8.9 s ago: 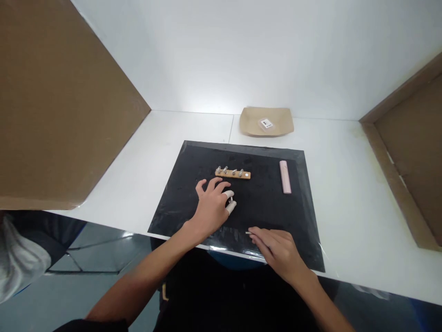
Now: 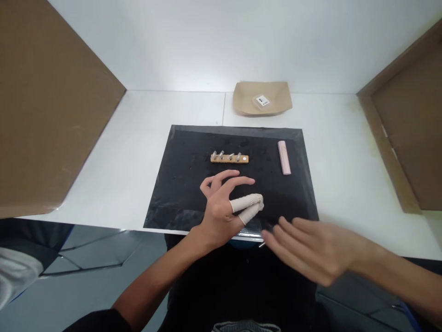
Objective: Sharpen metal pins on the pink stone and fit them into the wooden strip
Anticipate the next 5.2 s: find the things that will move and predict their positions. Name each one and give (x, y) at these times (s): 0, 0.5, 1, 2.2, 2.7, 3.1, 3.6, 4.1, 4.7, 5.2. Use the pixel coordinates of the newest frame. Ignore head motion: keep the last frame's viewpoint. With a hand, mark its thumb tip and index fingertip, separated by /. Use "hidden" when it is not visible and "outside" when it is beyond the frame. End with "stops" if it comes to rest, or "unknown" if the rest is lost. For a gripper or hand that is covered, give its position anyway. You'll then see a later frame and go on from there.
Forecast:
thin white-tipped stick: (262, 244) (264, 219) (263, 210) (266, 209) stops
small metal pin: (262, 205) (254, 194) (243, 165) (250, 155) hidden hidden hidden hidden hidden (250, 144)
left hand: (257, 197)/(260, 200) (251, 187)/(253, 189) (240, 165)/(241, 157) (245, 158)/(223, 126) (247, 153)/(246, 145) (241, 146)/(247, 143) (242, 152)/(245, 146) (244, 155)/(244, 153) (244, 155)/(247, 154) (242, 140)/(241, 144)
right hand: (278, 236)/(268, 221) (280, 219)/(266, 212) (269, 210)/(263, 204) stops

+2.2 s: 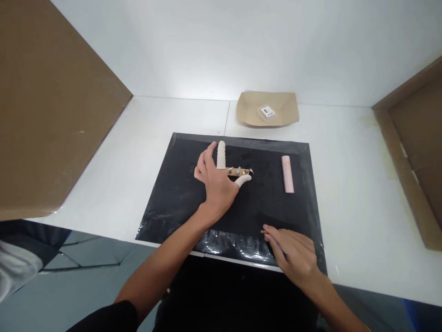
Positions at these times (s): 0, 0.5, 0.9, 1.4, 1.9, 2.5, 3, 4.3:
small metal pin: (250, 172) hidden hidden hidden hidden hidden (251, 159) (189, 170)
left hand: (245, 173)/(223, 140) (248, 169)/(247, 159) (241, 160)/(248, 157) (243, 166)/(247, 160) (245, 169)/(244, 168) (245, 169)/(248, 168) (243, 154)/(241, 159) (185, 173)/(186, 167)

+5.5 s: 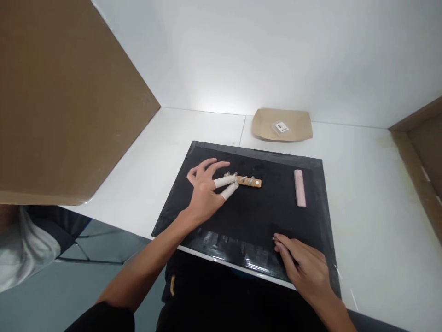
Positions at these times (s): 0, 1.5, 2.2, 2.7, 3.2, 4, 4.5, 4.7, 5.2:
small metal pin: (237, 182) (260, 179) stops
left hand: (233, 182)/(235, 181) (255, 187)/(261, 171) (244, 188)/(245, 185) (244, 186)/(244, 189) (242, 177)/(244, 180) (252, 179)/(253, 176) (248, 177)/(251, 176) (246, 174)/(251, 175) (250, 170)/(250, 167)

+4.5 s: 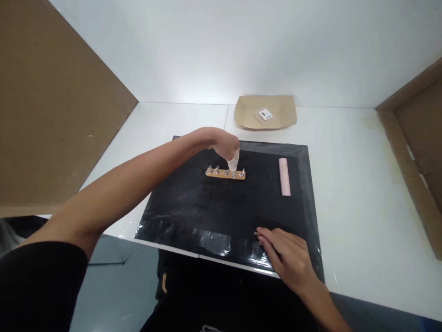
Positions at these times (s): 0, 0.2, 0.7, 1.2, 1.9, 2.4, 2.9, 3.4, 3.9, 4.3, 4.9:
left hand: (230, 171)/(234, 169) (227, 167)/(234, 168) (232, 162)/(233, 160) (235, 181)/(233, 170) (233, 178)/(231, 174) (229, 176)/(228, 177) (229, 178)/(229, 174) (226, 178)/(232, 173) (219, 174)/(227, 177) (222, 175)/(227, 175) (223, 177)/(231, 170)

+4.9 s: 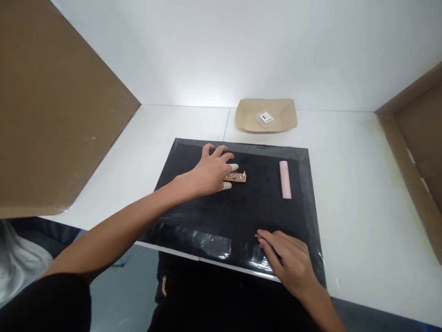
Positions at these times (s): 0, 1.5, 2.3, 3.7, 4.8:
small translucent tip: hidden (235, 173) (239, 170) (239, 170) (236, 162)
left hand: (223, 180)/(231, 172) (226, 175)/(227, 179) (221, 166)/(231, 167) (221, 158)/(229, 158) (232, 158)/(230, 163)

